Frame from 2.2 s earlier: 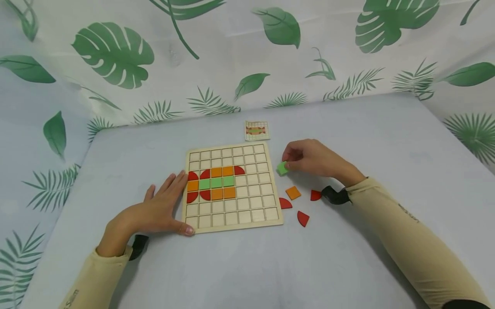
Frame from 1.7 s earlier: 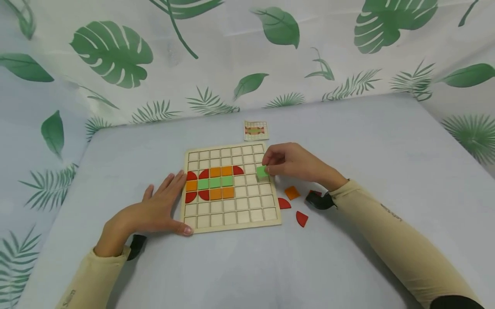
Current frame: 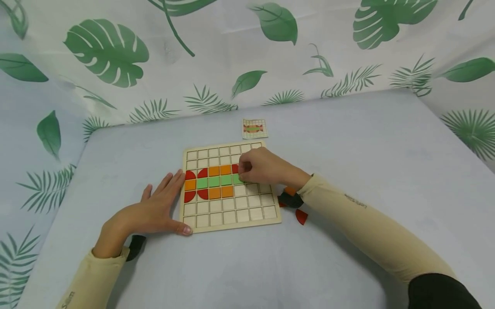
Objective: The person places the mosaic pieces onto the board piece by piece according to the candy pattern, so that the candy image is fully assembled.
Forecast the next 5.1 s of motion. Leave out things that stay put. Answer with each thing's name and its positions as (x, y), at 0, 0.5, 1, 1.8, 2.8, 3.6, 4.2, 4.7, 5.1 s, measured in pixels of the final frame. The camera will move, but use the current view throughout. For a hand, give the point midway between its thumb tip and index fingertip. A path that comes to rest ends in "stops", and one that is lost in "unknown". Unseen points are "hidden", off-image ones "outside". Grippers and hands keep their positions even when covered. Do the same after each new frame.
red quarter-circle tile: (283, 202) (283, 202) (283, 202) (282, 201) (268, 173) (243, 184) (239, 189) stops
right hand: (250, 177) (260, 184) (281, 186) (289, 197) (277, 174) (255, 182) (251, 187) stops

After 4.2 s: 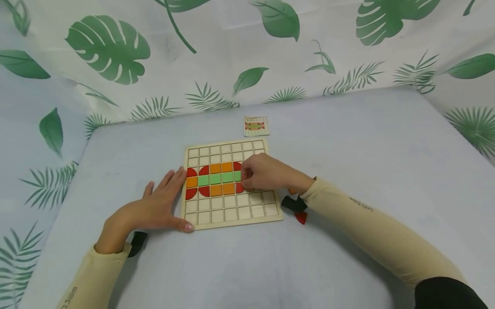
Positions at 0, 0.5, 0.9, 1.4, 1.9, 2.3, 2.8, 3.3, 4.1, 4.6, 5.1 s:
red quarter-circle tile: (315, 191) (315, 191) (315, 191) (315, 191) (315, 191) (314, 191) (303, 170) (297, 156) (266, 155) (251, 164) (251, 165)
right hand: (253, 185) (251, 182) (252, 184) (273, 179) (300, 178) (311, 177) (310, 172) (303, 157) (278, 155) (261, 162) (260, 163)

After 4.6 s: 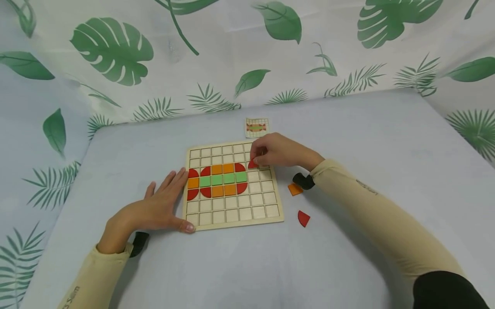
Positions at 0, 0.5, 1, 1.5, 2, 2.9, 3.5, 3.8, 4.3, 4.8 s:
orange square tile: (295, 189) (295, 189) (295, 189) (295, 189) (295, 189) (287, 178) (287, 173) (274, 172) (259, 174) (253, 175)
right hand: (262, 163) (261, 164) (261, 165) (271, 169) (295, 176) (294, 180) (293, 171) (285, 170) (270, 172) (265, 173)

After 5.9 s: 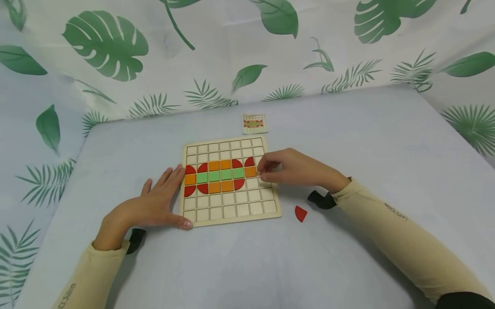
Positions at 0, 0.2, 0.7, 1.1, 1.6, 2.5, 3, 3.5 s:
red quarter-circle tile: (300, 214) (300, 214) (298, 212) (282, 186) (279, 179) (270, 169) (252, 179) hidden
right hand: (270, 178) (279, 183) (303, 201) (294, 186) (292, 182) (282, 170) (266, 178) unknown

